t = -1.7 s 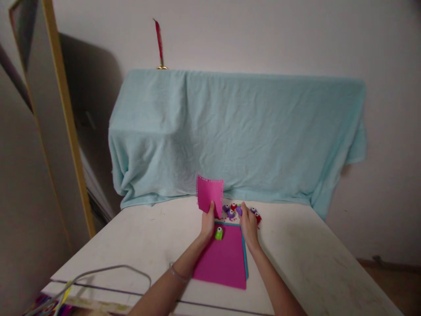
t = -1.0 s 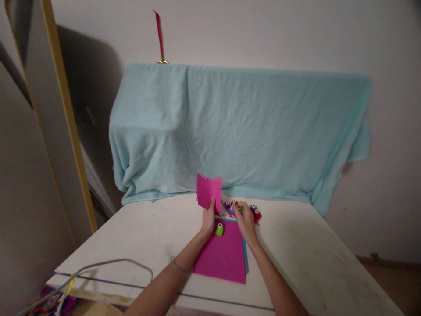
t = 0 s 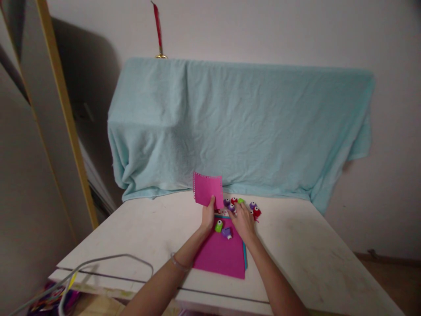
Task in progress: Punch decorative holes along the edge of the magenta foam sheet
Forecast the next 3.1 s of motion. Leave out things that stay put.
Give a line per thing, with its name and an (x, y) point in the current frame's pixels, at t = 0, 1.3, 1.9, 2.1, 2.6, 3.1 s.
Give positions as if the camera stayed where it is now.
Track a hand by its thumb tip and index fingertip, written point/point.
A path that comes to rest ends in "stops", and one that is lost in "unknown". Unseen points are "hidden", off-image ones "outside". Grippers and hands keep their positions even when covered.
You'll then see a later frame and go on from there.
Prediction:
right hand: (231, 210)/(233, 205) (232, 208)/(235, 208) (229, 210)/(232, 211) (228, 212)/(231, 212) (227, 213)/(230, 213) (226, 210)/(230, 209)

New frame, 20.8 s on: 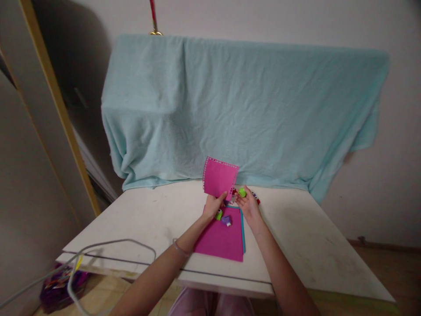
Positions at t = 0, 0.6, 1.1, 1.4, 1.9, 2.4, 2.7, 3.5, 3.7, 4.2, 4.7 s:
lime green craft punch: (242, 192) (247, 192) (246, 194) (245, 192) (253, 193) (249, 194) (248, 194) stops
right hand: (244, 187)/(241, 191) (252, 188)/(242, 192) (250, 188)/(241, 194) (250, 186)/(239, 193) (260, 187)/(247, 193) (255, 189)/(244, 193) (253, 189)/(243, 193) (250, 186)/(242, 189) stops

